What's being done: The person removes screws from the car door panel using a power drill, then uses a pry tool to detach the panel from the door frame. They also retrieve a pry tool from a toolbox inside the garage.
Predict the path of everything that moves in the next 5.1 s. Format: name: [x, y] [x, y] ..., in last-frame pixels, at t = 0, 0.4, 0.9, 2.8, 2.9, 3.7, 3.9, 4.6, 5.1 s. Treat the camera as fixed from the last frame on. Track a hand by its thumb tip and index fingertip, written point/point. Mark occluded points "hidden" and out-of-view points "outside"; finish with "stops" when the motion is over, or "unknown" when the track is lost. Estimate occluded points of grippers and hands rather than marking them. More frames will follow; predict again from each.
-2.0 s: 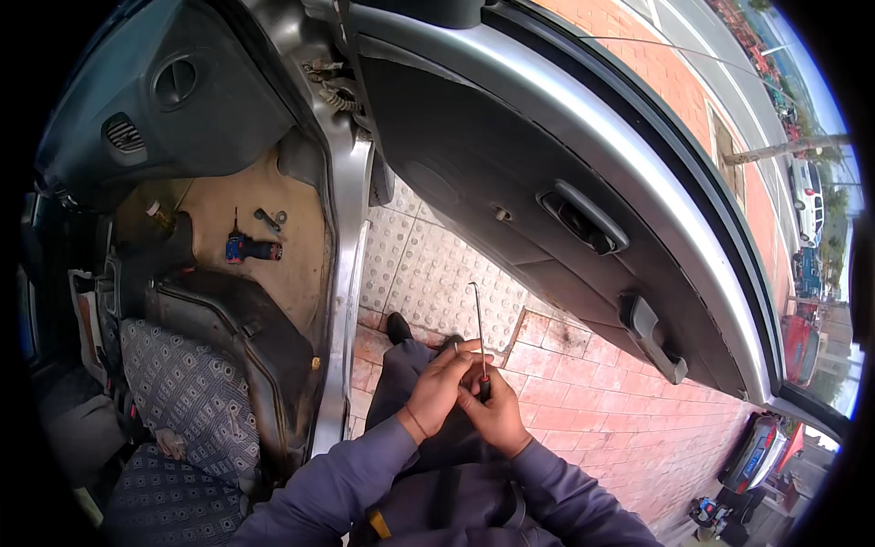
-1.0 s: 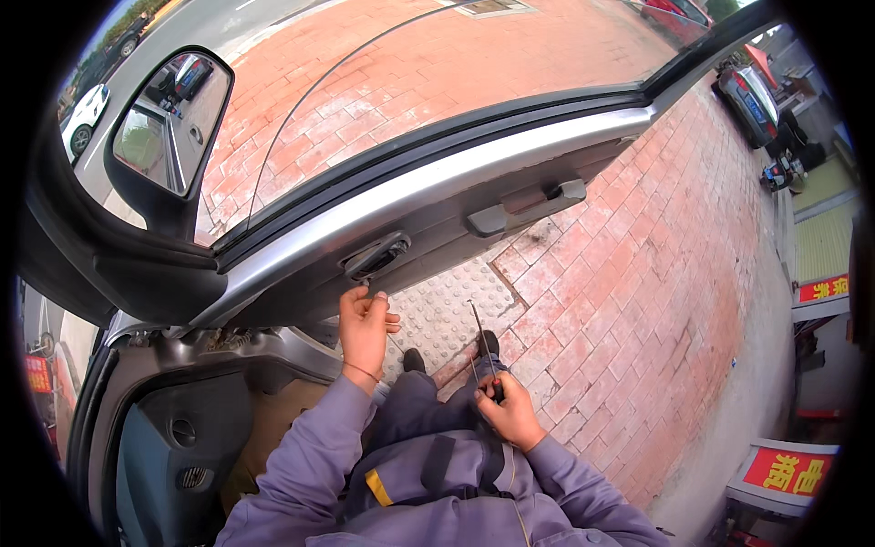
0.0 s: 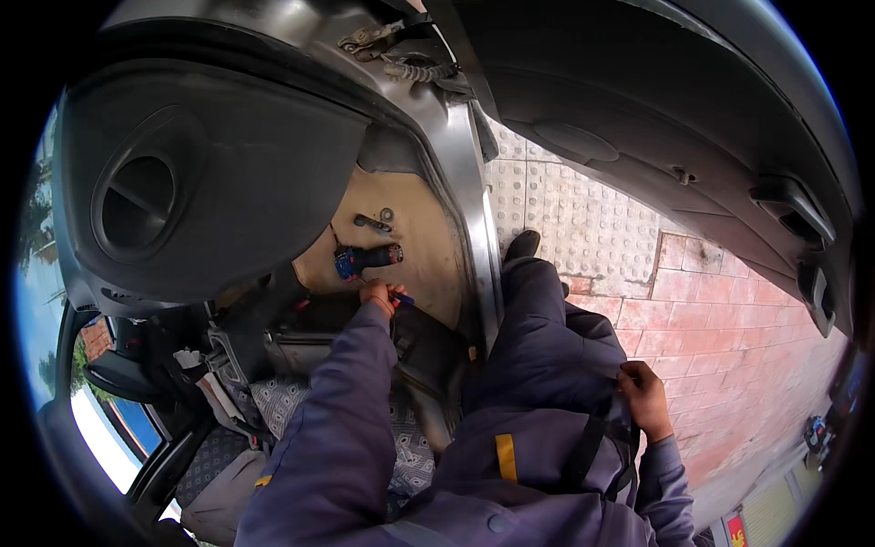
blue and red cordless drill: [365, 258] [365, 254] hidden [725, 534] [732, 539] [764, 525] [775, 499] [644, 310] [678, 264]
thin metal hook pick with dark handle: [391, 295] [408, 287] hidden hidden hidden hidden hidden hidden hidden
left hand: [376, 275]/[387, 279] [366, 244]/[377, 257] [431, 178]/[433, 189] [728, 490]/[742, 483] [733, 498]/[748, 489] [748, 433]/[763, 430] [735, 425]/[759, 417] [767, 326]/[753, 304] [788, 302]/[775, 290]
right hand: [622, 375]/[624, 367] [605, 368]/[607, 361] [609, 373]/[611, 365] [699, 495]/[712, 486] [703, 498]/[717, 489] [732, 471]/[724, 457] [718, 439]/[713, 428] [693, 341]/[712, 297] [731, 328]/[738, 306]

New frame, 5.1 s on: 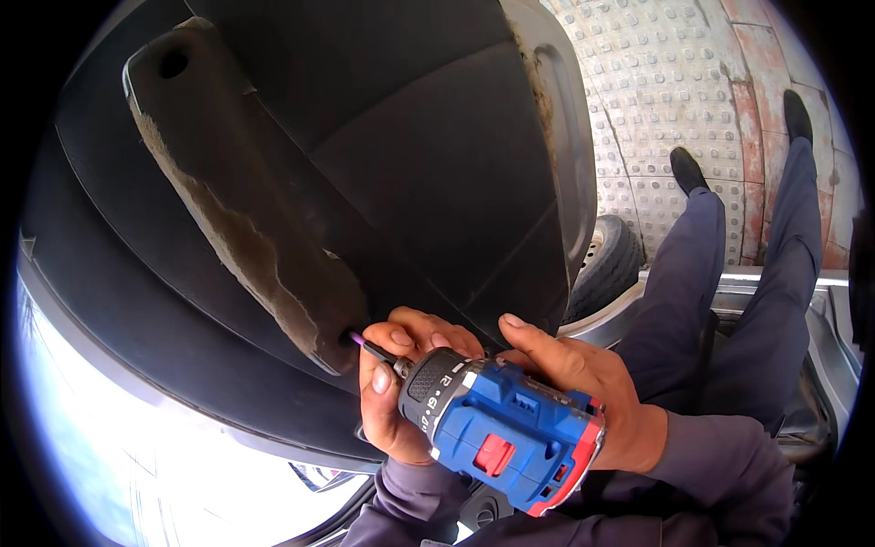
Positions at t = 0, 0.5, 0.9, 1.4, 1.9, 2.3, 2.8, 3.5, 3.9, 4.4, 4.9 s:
blue and red cordless drill: [503, 435] [451, 416] [476, 418] [473, 417] [468, 413] [485, 411] [508, 417] [499, 416] [621, 421] [476, 33] [296, 72]
left hand: [374, 379]/[403, 348] [319, 378]/[376, 320] [308, 363]/[376, 313] [309, 362]/[376, 314] [310, 361]/[375, 313] [314, 361]/[377, 311] [317, 365]/[378, 291] [319, 360]/[379, 290] [314, 357]/[368, 285] [259, 198]/[215, 199] [246, 190]/[232, 183]
right hand: [499, 438]/[510, 316] [476, 423]/[469, 312] [491, 425]/[488, 308] [488, 441]/[494, 314] [488, 436]/[497, 314] [503, 438]/[508, 316] [520, 428]/[523, 323] [511, 437]/[515, 322] [574, 448]/[612, 317] [439, 204]/[440, 47] [333, 160]/outside

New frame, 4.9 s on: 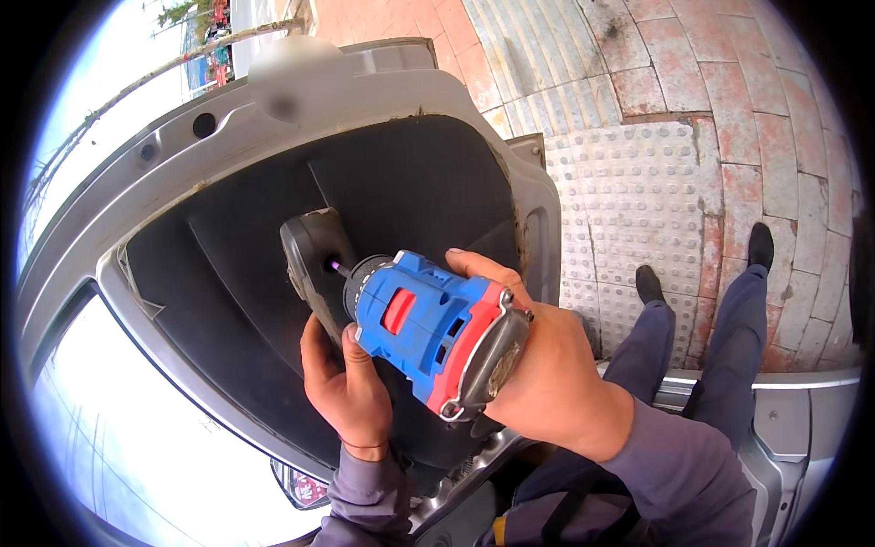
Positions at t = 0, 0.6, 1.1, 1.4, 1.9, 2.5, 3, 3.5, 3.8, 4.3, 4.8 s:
blue and red cordless drill: [431, 328] [468, 313] [506, 321] [578, 319] [801, 451] [797, 395] [705, 420] [699, 418] [657, 470] [656, 492] [633, 521]
gray door armrest: [323, 278] [361, 274] [385, 270] [421, 269] [433, 406] [623, 487] [612, 474] [610, 458] stops
left hand: [352, 328]/[329, 307] [393, 318]/[366, 309] [405, 323]/[373, 309] [434, 324]/[399, 304] [437, 439]/[448, 401] [644, 489]/[632, 473] [617, 470]/[615, 464] [623, 460]/[613, 457] [609, 484]/[620, 473] [607, 495]/[624, 465] [600, 539]/[608, 513]
right hand: [441, 370]/[459, 263] [462, 373]/[476, 298] [478, 366]/[490, 327] [528, 357]/[543, 325] [696, 514]/[740, 436] [713, 514]/[729, 477] [656, 496]/[664, 472] [661, 484]/[664, 463] [636, 508]/[617, 479] [671, 497]/[617, 482] [646, 510]/[608, 496]

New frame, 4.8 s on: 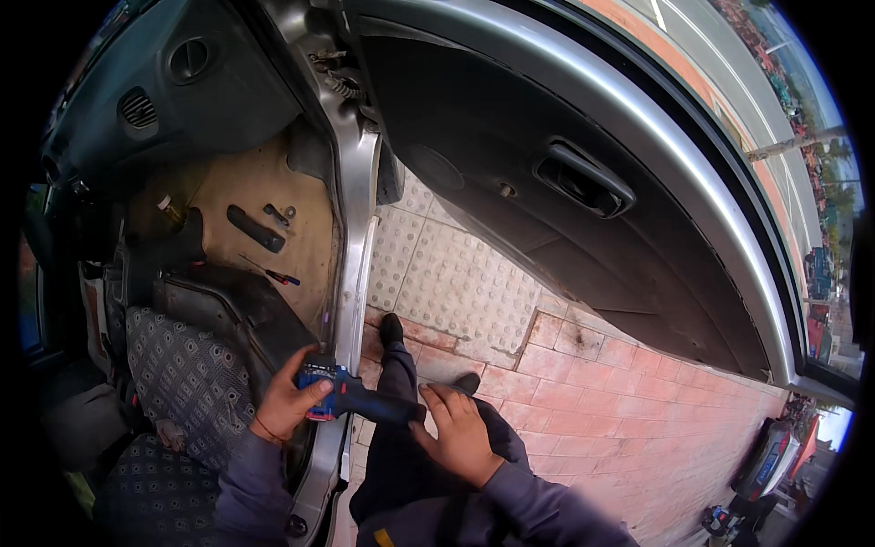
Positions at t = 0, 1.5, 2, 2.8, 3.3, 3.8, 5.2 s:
blue and red cordless drill: [342, 394] [199, 395] stops
inner door latch handle with bezel: [585, 179] [586, 191] [588, 210] [580, 204] [579, 191] stops
left hand: [328, 384]/[317, 349] [576, 163]/[543, 164] [566, 187]/[553, 174] [571, 170]/[546, 163] [558, 172]/[535, 159] [402, 128]/[379, 98] [379, 154]/[383, 155]
right hand: [418, 423]/[427, 386] [599, 251]/[626, 229] [611, 273]/[649, 234] [595, 274]/[633, 221] [610, 322]/[621, 293] [598, 367]/[598, 355] [598, 430]/[602, 424]

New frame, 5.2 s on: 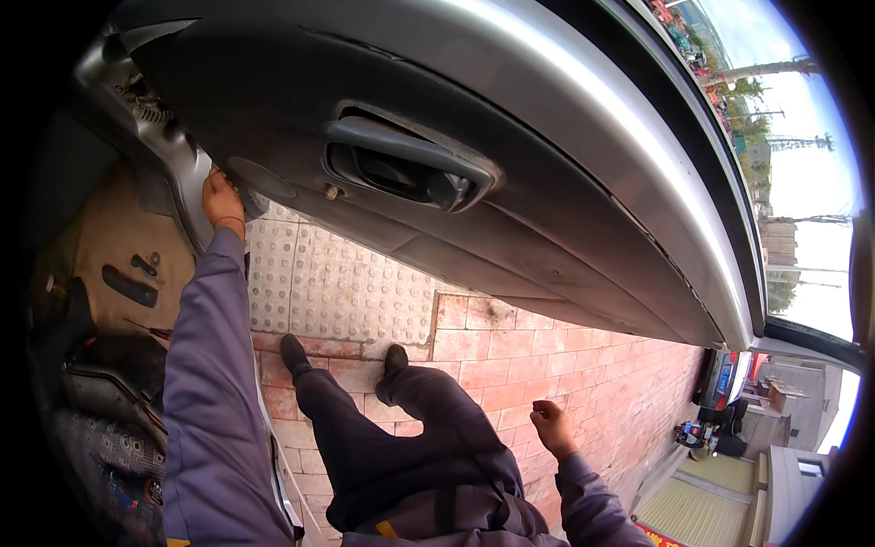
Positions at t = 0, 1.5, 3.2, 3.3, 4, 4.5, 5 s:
left hand: [217, 171]/[223, 170] [548, 536]/[544, 533] outside outside outside outside outside
right hand: [532, 411]/[534, 403] outside outside outside outside unknown

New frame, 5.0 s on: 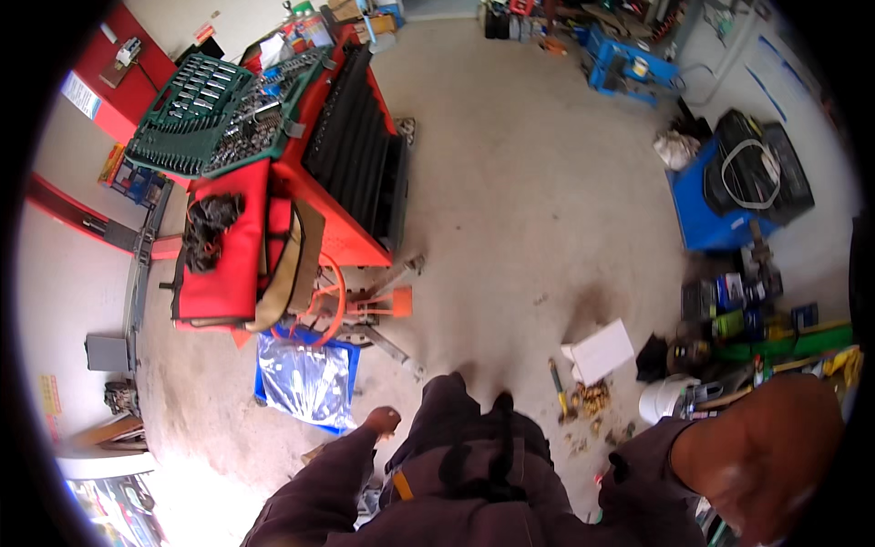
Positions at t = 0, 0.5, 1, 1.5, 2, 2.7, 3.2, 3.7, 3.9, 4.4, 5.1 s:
black tool cabinet drawer: [398, 194] [380, 176] [383, 197] [375, 208] [379, 208] [379, 208] [384, 200] hidden hidden hidden hidden
small metal pry tool: hidden hidden hidden hidden hidden [362, 189] [468, 129] [456, 184] [451, 212] [434, 299] [389, 439]
left hand: [393, 415]/[394, 417] [388, 215]/[374, 214] [408, 218]/[388, 216] [413, 218]/[395, 215] [414, 218]/[397, 215] [413, 222]/[397, 218] [416, 203]/[401, 205] [544, 254]/[543, 271] [580, 260]/[586, 272] [564, 255]/[570, 260] [550, 317]/[553, 315]

